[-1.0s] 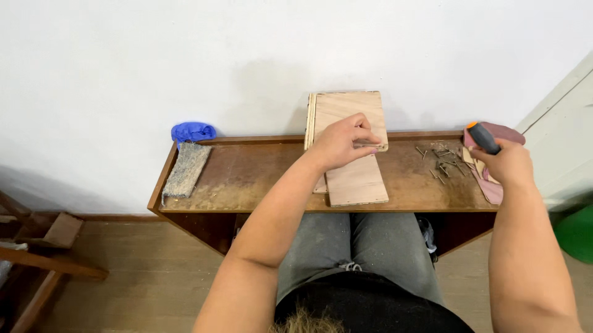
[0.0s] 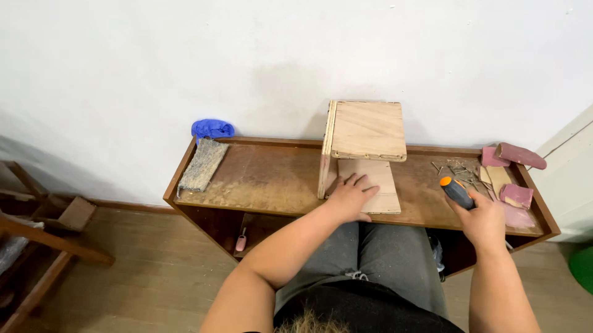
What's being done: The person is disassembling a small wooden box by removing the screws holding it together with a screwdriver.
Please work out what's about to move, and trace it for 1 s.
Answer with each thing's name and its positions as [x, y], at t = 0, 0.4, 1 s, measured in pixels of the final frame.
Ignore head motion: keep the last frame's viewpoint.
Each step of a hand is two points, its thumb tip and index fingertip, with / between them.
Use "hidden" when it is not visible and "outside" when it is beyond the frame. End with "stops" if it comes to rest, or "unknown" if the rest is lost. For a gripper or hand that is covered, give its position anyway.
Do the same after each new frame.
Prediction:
gray screwdriver with orange cap: [458, 193] [463, 198] [496, 216]
loose plywood panel: [369, 186] [370, 172] [317, 172]
left hand: [371, 222]/[378, 187] [362, 190]/[374, 178] [281, 181]/[278, 170]
right hand: [447, 199]/[469, 212] [450, 201]/[459, 203] [476, 215]/[483, 213]

